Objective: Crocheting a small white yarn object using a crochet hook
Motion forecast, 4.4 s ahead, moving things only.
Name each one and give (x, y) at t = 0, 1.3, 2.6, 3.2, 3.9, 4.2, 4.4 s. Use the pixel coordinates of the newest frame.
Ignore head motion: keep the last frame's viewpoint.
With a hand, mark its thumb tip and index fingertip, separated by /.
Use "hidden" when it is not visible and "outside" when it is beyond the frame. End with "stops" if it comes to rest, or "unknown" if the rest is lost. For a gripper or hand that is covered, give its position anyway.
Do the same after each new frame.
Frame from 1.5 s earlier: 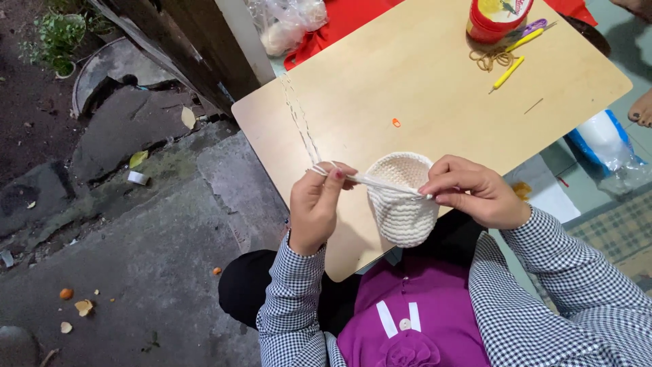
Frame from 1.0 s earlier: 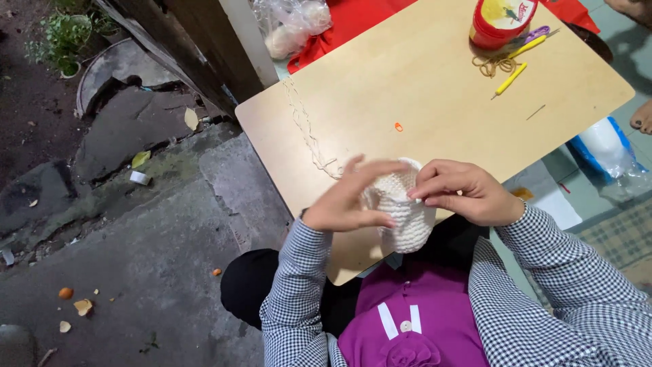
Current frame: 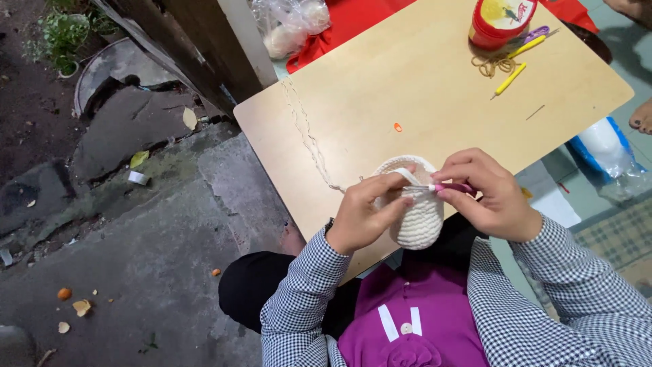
white crocheted yarn basket: (412, 204) (385, 197) (390, 201) (389, 208) (395, 222) (405, 237) (404, 245)
pink-handled crochet hook: (446, 188) (442, 197) (424, 197) (430, 195) (440, 208) (437, 206) (435, 208)
left hand: (414, 202)/(415, 176) (404, 192)/(410, 182) (401, 197)/(383, 154) (392, 202)/(391, 161) (405, 213)/(416, 203) (409, 216)/(418, 202) (414, 221)/(418, 180)
right hand: (440, 192)/(433, 175) (444, 202)/(415, 190) (425, 195)/(419, 189) (446, 197)/(436, 195) (438, 211)/(429, 207) (437, 208)/(432, 203) (437, 206)/(433, 203)

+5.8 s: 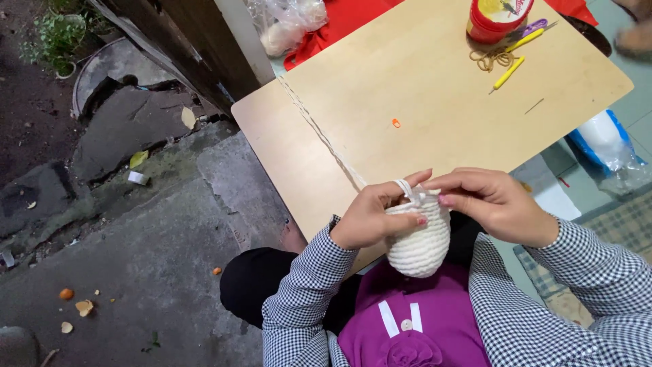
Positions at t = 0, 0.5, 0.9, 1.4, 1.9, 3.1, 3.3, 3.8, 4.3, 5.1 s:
white crocheted yarn basket: (417, 234) (412, 227) (414, 218) (414, 214) (409, 214) (409, 211) (401, 207) (398, 203) (402, 208) (397, 226)
pink-handled crochet hook: (442, 198) (433, 190) (442, 184) (445, 184) (422, 208) (423, 208) (423, 197) (417, 196) (414, 197) (415, 191)
left hand: (422, 222)/(430, 191) (419, 214)/(418, 171) (422, 212)/(422, 209) (422, 212)/(401, 220) (413, 183)/(400, 208) (403, 208)/(421, 164) (390, 194)/(403, 176) (386, 205)/(402, 192) (402, 219)/(406, 185) (406, 208)/(402, 190)
right hand: (442, 200)/(423, 187) (439, 195)/(414, 181) (446, 188)/(434, 182) (449, 187)/(439, 190) (422, 206)/(418, 208) (421, 201)/(422, 202) (421, 197)/(415, 195) (422, 197)/(411, 191) (416, 197)/(409, 193) (414, 195)/(398, 185)

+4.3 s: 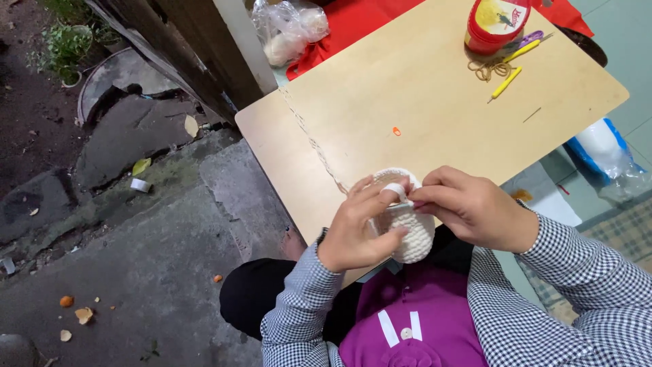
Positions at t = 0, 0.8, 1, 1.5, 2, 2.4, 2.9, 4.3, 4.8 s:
white crocheted yarn basket: (404, 216) (400, 234) (399, 240) (399, 242) (388, 214) (381, 203) (392, 223) (412, 213) (414, 212)
pink-handled crochet hook: (416, 205) (416, 199) (417, 199) (417, 204) (416, 209) (420, 200) (432, 201) (447, 187) (448, 185)
left hand: (404, 227)/(408, 193) (408, 216)/(404, 199) (410, 220)/(408, 200) (407, 222)/(409, 199) (406, 207)/(415, 181) (399, 207)/(401, 196) (399, 219)/(392, 214) (426, 214)/(423, 217) (425, 214)/(413, 217)
right hand: (418, 205)/(411, 202) (416, 203)/(401, 193) (415, 204)/(402, 196) (423, 205)/(404, 203) (422, 208)/(406, 193) (426, 203)/(439, 175) (454, 203)/(438, 200) (448, 187)/(440, 191) (444, 187)/(432, 179)

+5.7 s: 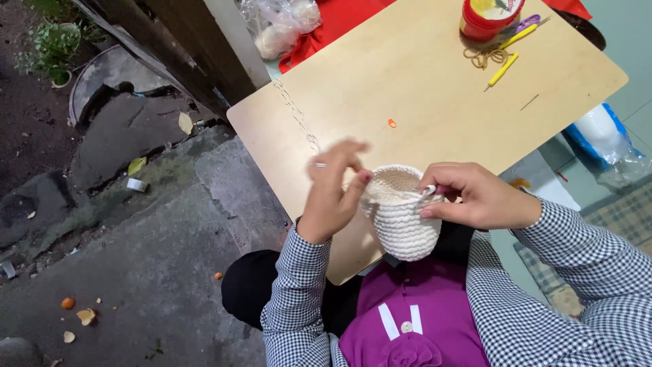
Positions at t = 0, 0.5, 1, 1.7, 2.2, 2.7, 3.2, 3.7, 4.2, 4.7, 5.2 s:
pink-handled crochet hook: (440, 190) (439, 190) (436, 185) (434, 184) (436, 189) (436, 191) (434, 182) (430, 179) (431, 206) (428, 188) (423, 183)
left hand: (370, 173)/(359, 176) (394, 188)/(398, 167) (375, 194)/(384, 194) (408, 198)/(412, 180) (393, 178)/(399, 175) (371, 162)/(372, 183) (414, 213)/(410, 168) (418, 193)/(416, 182) (395, 197)/(403, 179) (384, 196)/(394, 188) (414, 198)/(409, 180)
right hand: (423, 210)/(427, 203) (422, 209)/(420, 201) (424, 203)/(421, 195) (424, 190)/(419, 177) (421, 201)/(410, 182) (423, 197)/(409, 192) (422, 189)/(409, 171) (428, 181)/(413, 172) (425, 214)/(421, 203) (430, 196)/(424, 185) (422, 183)/(408, 176)

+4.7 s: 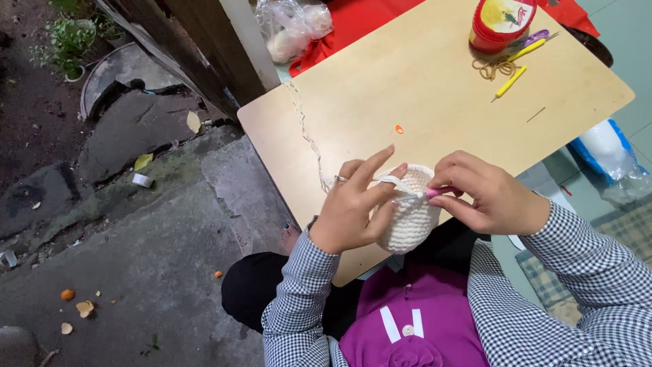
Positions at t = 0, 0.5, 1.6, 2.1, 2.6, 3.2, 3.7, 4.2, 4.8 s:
white crocheted yarn basket: (407, 210) (410, 219) (396, 215) (396, 216) (403, 214) (398, 200) stops
pink-handled crochet hook: (434, 192) (428, 187) (421, 199) (447, 199) (440, 202) (435, 198) (443, 194) (458, 202) (450, 195)
left hand: (390, 198)/(400, 190) (419, 202)/(414, 184) (405, 211)/(411, 200) (408, 210)/(418, 182) (420, 205)/(428, 179) (420, 207)/(414, 198) (415, 208)/(410, 203) (412, 208)/(428, 188) (427, 197)/(425, 185)
right hand: (435, 200)/(430, 189) (428, 186)/(414, 180) (454, 196)/(423, 194) (477, 195)/(430, 201) (452, 204)/(432, 197) (434, 201)/(432, 190) (457, 199)/(447, 195) (460, 210)/(461, 205) (457, 207)/(453, 193)

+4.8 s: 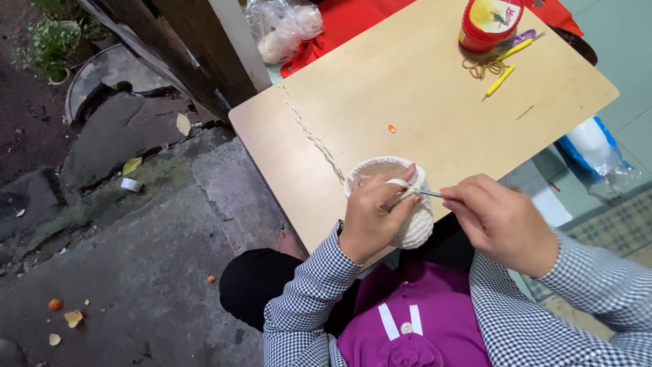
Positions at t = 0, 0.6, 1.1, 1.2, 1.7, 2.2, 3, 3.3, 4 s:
white crocheted yarn basket: (393, 202) (390, 204) (386, 202) (388, 203) (390, 205) (394, 211) (403, 222) (405, 215) (401, 225)
pink-handled crochet hook: (441, 195) (430, 204) (440, 192) (439, 197) (452, 196) (450, 203) (418, 201) (431, 200) (433, 204)
left hand: (418, 197)/(416, 185) (408, 204)/(399, 205) (399, 195)/(382, 206) (401, 201)/(390, 208) (409, 203)/(397, 209) (416, 212)/(418, 206) (411, 217)/(413, 208) (417, 203)/(417, 167) (414, 221)/(400, 218)
right hand: (448, 206)/(443, 193) (431, 202)/(425, 195) (440, 198)/(438, 197) (436, 204)/(443, 203) (462, 204)/(447, 195) (467, 210)/(456, 199) (439, 210)/(413, 194) (433, 203)/(413, 186) (450, 207)/(436, 202)

